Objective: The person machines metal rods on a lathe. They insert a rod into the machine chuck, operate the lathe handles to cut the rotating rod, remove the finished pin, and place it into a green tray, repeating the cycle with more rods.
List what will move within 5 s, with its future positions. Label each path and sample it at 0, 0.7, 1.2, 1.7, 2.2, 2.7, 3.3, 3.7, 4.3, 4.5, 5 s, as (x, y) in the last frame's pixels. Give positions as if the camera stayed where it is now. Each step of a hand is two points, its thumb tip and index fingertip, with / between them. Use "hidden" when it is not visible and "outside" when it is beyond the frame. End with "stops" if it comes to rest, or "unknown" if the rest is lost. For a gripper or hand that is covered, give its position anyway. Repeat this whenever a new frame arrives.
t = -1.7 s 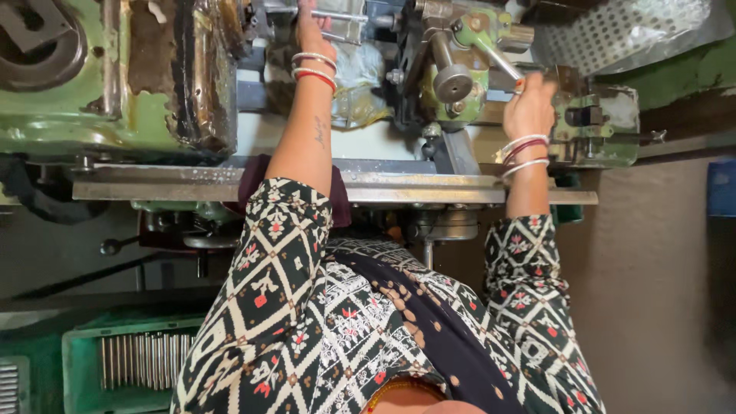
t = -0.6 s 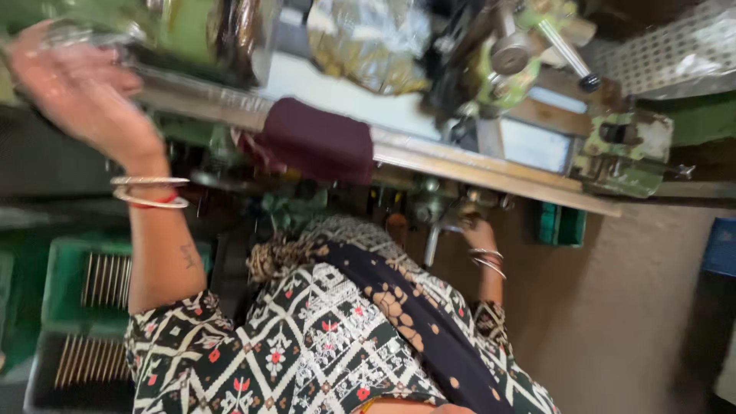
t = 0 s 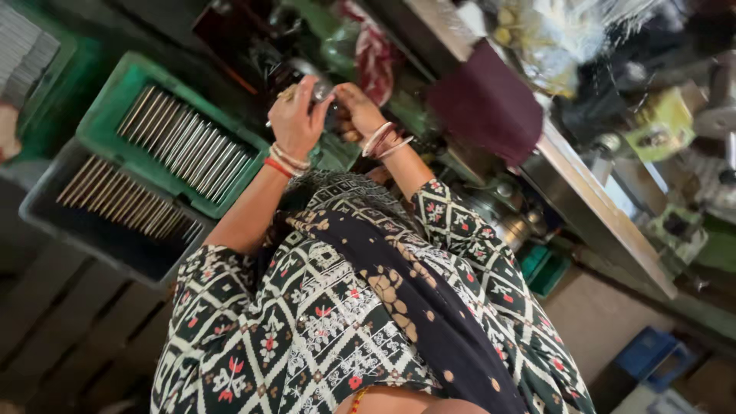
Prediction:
steel ring clamp with pin (lathe dog): (321, 91) (284, 96) (323, 61) (380, 85) (333, 68) (325, 97) (296, 73) (295, 73) (307, 65) (308, 55) (309, 82)
steel rod: (294, 106) (282, 97) (245, 120) hidden hidden hidden hidden hidden hidden hidden hidden
steel rod: hidden hidden hidden hidden hidden hidden (256, 96) (291, 117) (301, 115) (297, 74) (296, 85)
left hand: (331, 95)/(317, 80) (296, 96)/(279, 91) (250, 129)/(246, 119) (168, 214)/(171, 212) (218, 215)/(217, 216) (209, 221)/(211, 217) (258, 108)/(250, 80) (295, 90)/(292, 57) (309, 84)/(305, 57) (306, 73)/(285, 37) (321, 90)/(306, 66)
right hand: (337, 86)/(337, 97) (297, 83)/(296, 88) (335, 63)/(333, 70) (389, 94)/(387, 102) (347, 80)/(340, 95) (332, 93)/(325, 100) (323, 71)/(321, 77) (325, 74)/(324, 73) (332, 75)/(331, 63) (337, 50)/(330, 58) (338, 73)/(331, 81)

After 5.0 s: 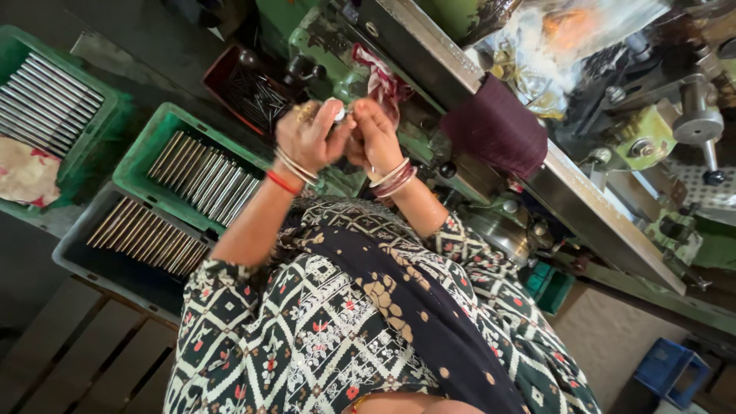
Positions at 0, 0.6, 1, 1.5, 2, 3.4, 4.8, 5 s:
tailstock lever with black knob: (710, 158) (710, 158) (710, 158) (710, 158) (687, 139) (690, 140) (695, 142) (676, 142)
steel ring clamp with pin (lathe dog): (340, 114) (356, 160) (434, 166) outside outside outside outside outside
steel ring clamp with pin (lathe dog): hidden hidden hidden outside outside outside outside (584, 4)
steel rod: hidden hidden hidden (615, 21) (615, 21) (615, 21) (589, 32) (592, 31)
steel rod: (333, 116) (324, 133) (432, 150) outside (611, 7) (612, 1) (609, 12) (612, 12)
left hand: (355, 120)/(343, 99) (370, 147)/(352, 154) (470, 161)/(440, 151) outside outside outside outside outside
right hand: (364, 106)/(357, 114) (361, 145)/(359, 178) (425, 191)/(420, 198) outside (697, 165)/(695, 162) (695, 166)/(692, 165) (697, 165)/(686, 168) (673, 167)/(670, 173)

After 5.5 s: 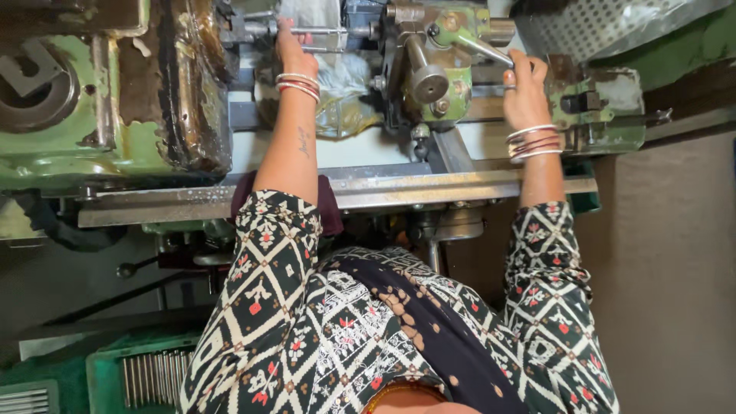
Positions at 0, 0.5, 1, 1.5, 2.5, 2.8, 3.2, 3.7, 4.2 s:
tailstock lever with black knob: (485, 49) (503, 64) stops
steel ring clamp with pin (lathe dog): (289, 46) (244, 62) (178, 85) (182, 267) (156, 303) (174, 293) (179, 287) (233, 202) (273, 192)
steel rod: (319, 49) (271, 61) (198, 79) (183, 269) (160, 302) (172, 299) (181, 290) (181, 350) (191, 366)
left hand: outside (361, 29)/(345, 28) (205, 97)/(171, 82) (191, 259)/(175, 261) (171, 282)/(159, 287) (182, 283)/(171, 284) (184, 279)/(188, 273) (189, 332)/(186, 328) (211, 341)/(186, 352)
right hand: (514, 73)/(515, 54) (590, 176)/(593, 172) (486, 192)/(489, 189) (277, 247)/(283, 244) (180, 268)/(184, 267) (206, 251)/(209, 257) (212, 249)/(214, 251) (261, 188)/(257, 188) (299, 182)/(301, 187)

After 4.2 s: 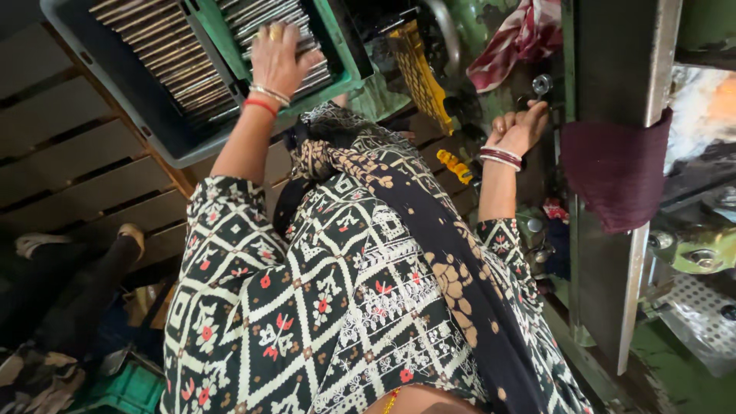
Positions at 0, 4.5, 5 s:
steel ring clamp with pin (lathe dog): (542, 84) (552, 98) (546, 76)

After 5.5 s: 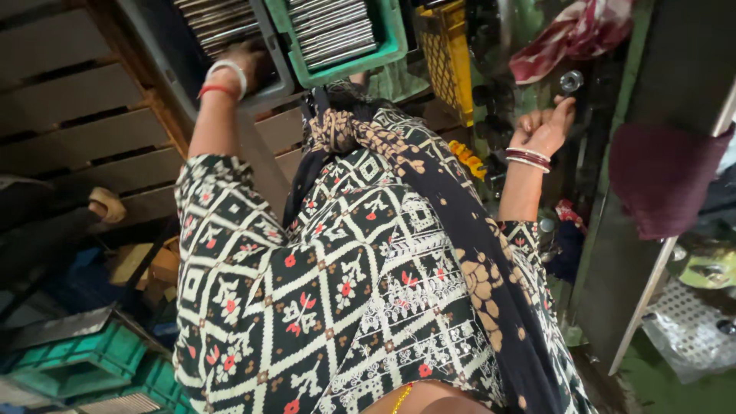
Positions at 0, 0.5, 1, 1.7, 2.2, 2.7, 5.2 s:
steel ring clamp with pin (lathe dog): (572, 82) (505, 44) (499, 25) (530, 47) (569, 147) outside hidden
steel rod: hidden outside (461, 61) (514, 34) (585, 105) outside hidden
left hand: (259, 65)/(267, 53) outside (495, 42)/(509, 20) (550, 71)/(537, 53) (594, 160)/(578, 129) outside unknown
right hand: (575, 101)/(559, 99) (506, 64)/(497, 69) (512, 47)/(499, 46) (540, 76)/(516, 64) (497, 97)/(486, 112) (713, 307)/(717, 307) (656, 363)/(674, 368)

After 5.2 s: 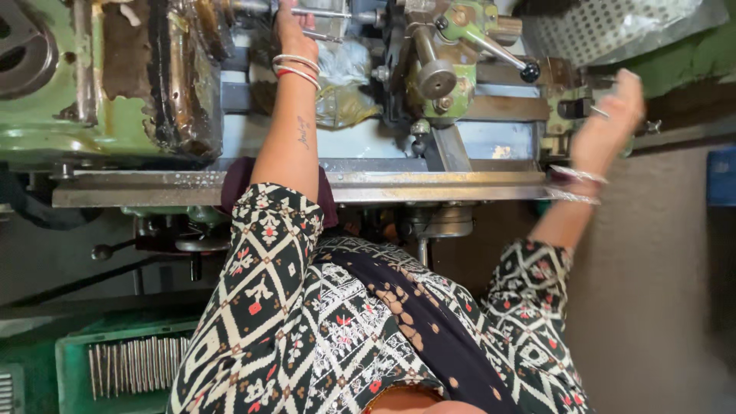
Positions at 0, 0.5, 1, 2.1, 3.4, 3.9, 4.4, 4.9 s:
steel ring clamp with pin (lathe dog): hidden (325, 7) (9, 227) (178, 263) (257, 203) (247, 203) (253, 193) (244, 195)
steel rod: hidden (342, 15) (32, 216) (163, 293) (195, 340) hidden hidden hidden
right hand: (609, 102)/(622, 81) (509, 181)/(501, 168) (404, 226)/(404, 216) (194, 246)/(202, 253) (270, 202)/(273, 204) (261, 202)/(265, 205) (267, 194)/(271, 199) (257, 195)/(263, 200)

